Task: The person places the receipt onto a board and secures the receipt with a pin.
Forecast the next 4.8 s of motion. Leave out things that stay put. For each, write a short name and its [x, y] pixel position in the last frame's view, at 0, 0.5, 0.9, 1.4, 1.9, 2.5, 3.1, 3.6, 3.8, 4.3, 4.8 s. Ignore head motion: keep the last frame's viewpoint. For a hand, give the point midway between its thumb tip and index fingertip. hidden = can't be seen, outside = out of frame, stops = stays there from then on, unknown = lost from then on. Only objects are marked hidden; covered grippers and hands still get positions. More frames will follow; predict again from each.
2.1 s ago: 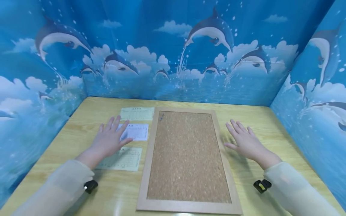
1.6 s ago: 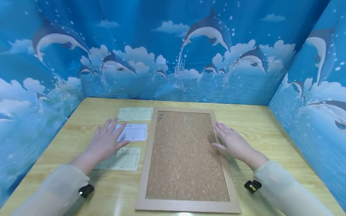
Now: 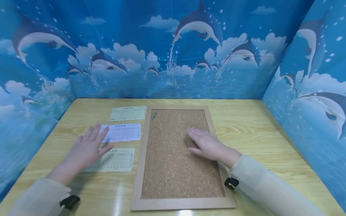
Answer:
right hand: [187, 139] [179, 141] unknown

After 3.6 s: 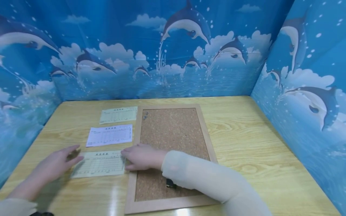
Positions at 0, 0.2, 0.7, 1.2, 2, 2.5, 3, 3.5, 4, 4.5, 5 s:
left hand: [81, 151] [81, 152] [76, 155] [78, 157] [78, 158] [79, 158] [81, 155] [80, 160] [79, 159] [76, 159] [73, 154]
right hand: [121, 161] [121, 161] [124, 159] [124, 160] [124, 159] [123, 160] [120, 160] [118, 157] [115, 154] [115, 147] [117, 157]

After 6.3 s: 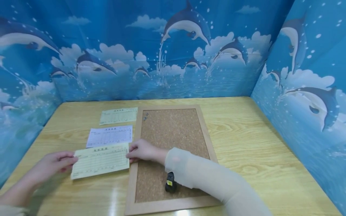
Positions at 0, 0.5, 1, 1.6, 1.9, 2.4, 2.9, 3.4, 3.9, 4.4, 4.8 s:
pale green paper receipt: [101, 161] [104, 160] [107, 159] [115, 157] [119, 156] [125, 154] [131, 151] [138, 149] [143, 147] [147, 146] [150, 145]
left hand: [76, 161] [79, 159] [81, 157] [89, 155] [94, 154] [102, 152] [108, 149] [116, 146] [121, 144] [126, 142] [129, 140]
right hand: [126, 158] [129, 157] [132, 157] [139, 155] [143, 153] [149, 151] [154, 149] [160, 146] [165, 145] [169, 144] [173, 143]

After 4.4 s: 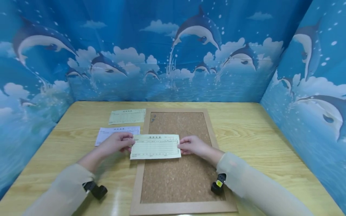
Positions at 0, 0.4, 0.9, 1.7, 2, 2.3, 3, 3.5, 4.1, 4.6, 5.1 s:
pale green paper receipt: [156, 146] [159, 146] [163, 145] [169, 144] [170, 143] [171, 142] [174, 138] [175, 135] [177, 131] [177, 129] [177, 127]
left hand: [134, 142] [137, 140] [141, 141] [148, 139] [148, 138] [149, 139] [152, 134] [154, 132] [156, 128] [157, 126] [159, 123]
right hand: [176, 147] [180, 146] [184, 145] [189, 143] [190, 143] [191, 142] [195, 138] [195, 136] [195, 132] [195, 129] [195, 128]

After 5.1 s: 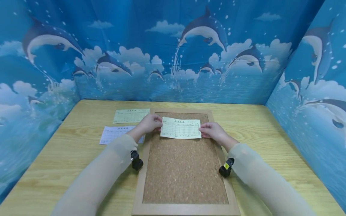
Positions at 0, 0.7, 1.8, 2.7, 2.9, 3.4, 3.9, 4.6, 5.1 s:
left hand: [162, 124] [162, 122] [163, 123] [164, 117] [164, 116] [178, 134] unknown
right hand: [199, 129] [198, 126] [199, 125] [199, 123] [199, 123] [199, 122] [199, 121] [193, 130] unknown

